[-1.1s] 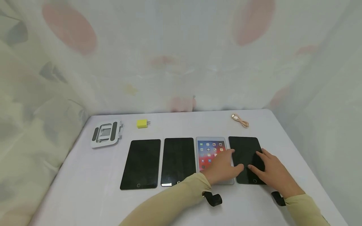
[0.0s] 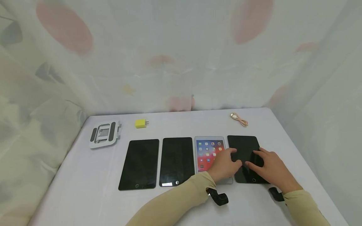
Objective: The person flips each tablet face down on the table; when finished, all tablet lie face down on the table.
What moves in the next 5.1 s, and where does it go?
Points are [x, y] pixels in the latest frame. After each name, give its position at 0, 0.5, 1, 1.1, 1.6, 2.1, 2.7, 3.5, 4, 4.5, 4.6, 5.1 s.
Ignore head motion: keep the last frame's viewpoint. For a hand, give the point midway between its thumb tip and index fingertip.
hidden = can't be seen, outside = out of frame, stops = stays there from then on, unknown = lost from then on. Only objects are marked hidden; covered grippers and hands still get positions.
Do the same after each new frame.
gray tablet with black front: [247, 159] [247, 158] [247, 158] [247, 158] [243, 156] [241, 155] [238, 154] [236, 154] [236, 154] [237, 154] [237, 154] [241, 153]
left hand: [236, 156] [235, 153] [230, 148] [230, 148] [230, 146] [228, 143] [226, 142] [229, 142] [229, 142] [231, 142] [230, 142] [234, 145]
right hand: [248, 159] [247, 156] [244, 156] [243, 156] [238, 152] [234, 150] [232, 148] [230, 147] [231, 147] [233, 146] [233, 145] [240, 145]

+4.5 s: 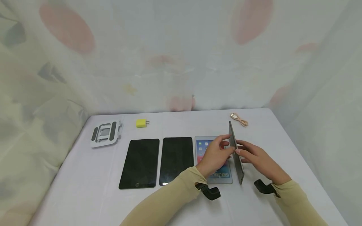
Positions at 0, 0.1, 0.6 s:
right hand: [232, 145] [232, 145] [239, 145]

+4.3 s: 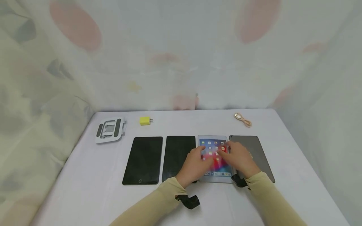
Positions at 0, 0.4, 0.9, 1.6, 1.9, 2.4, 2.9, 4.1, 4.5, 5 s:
gold tablet with white front: [215, 158] [215, 158] [215, 158] [214, 156] [214, 156] [213, 155] [213, 154] [213, 153] [212, 153] [210, 152]
left hand: [205, 153] [205, 153] [203, 150] [198, 146] [197, 148] [201, 147] [201, 144] [204, 140] [204, 138] [202, 137]
right hand: [219, 149] [216, 149] [217, 149] [216, 148] [216, 149] [214, 149] [210, 148] [208, 145] [206, 145] [204, 144]

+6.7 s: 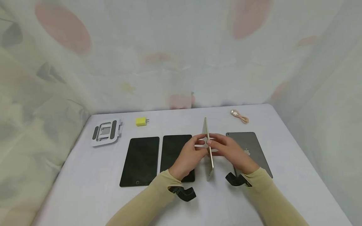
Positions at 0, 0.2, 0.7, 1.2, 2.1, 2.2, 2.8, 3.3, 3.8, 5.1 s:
gold tablet with white front: [208, 149] [211, 149] [216, 150] [218, 152] [216, 154] [216, 154] stops
left hand: [204, 142] [207, 144] [210, 148] [208, 149] [203, 148] [203, 148] [202, 148] [201, 148] [199, 148] [162, 156]
right hand: [203, 139] [208, 139] [218, 140] [222, 141] [226, 148] [226, 149] [225, 149] [223, 151] [216, 149] [180, 151]

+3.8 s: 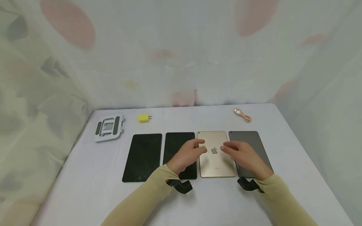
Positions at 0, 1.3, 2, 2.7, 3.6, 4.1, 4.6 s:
left hand: [201, 145] [165, 152] [162, 149] [160, 147] [158, 144] [159, 140] [160, 138]
right hand: [218, 147] [183, 148] [182, 148] [183, 147] [181, 147] [178, 148] [176, 147]

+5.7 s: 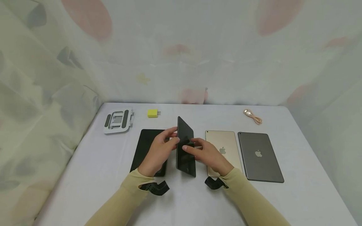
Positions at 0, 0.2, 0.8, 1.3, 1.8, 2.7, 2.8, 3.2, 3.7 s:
gray tablet with black front: [186, 148] [185, 148] [185, 148] [184, 147] [185, 147] [189, 147] [190, 146] [193, 147] [199, 148]
left hand: [174, 133] [174, 133] [175, 133] [174, 133] [176, 133] [184, 134] [185, 135] [188, 138] [190, 140]
right hand: [183, 144] [183, 144] [181, 144] [180, 144] [180, 143] [185, 140] [186, 139] [193, 138] [201, 139]

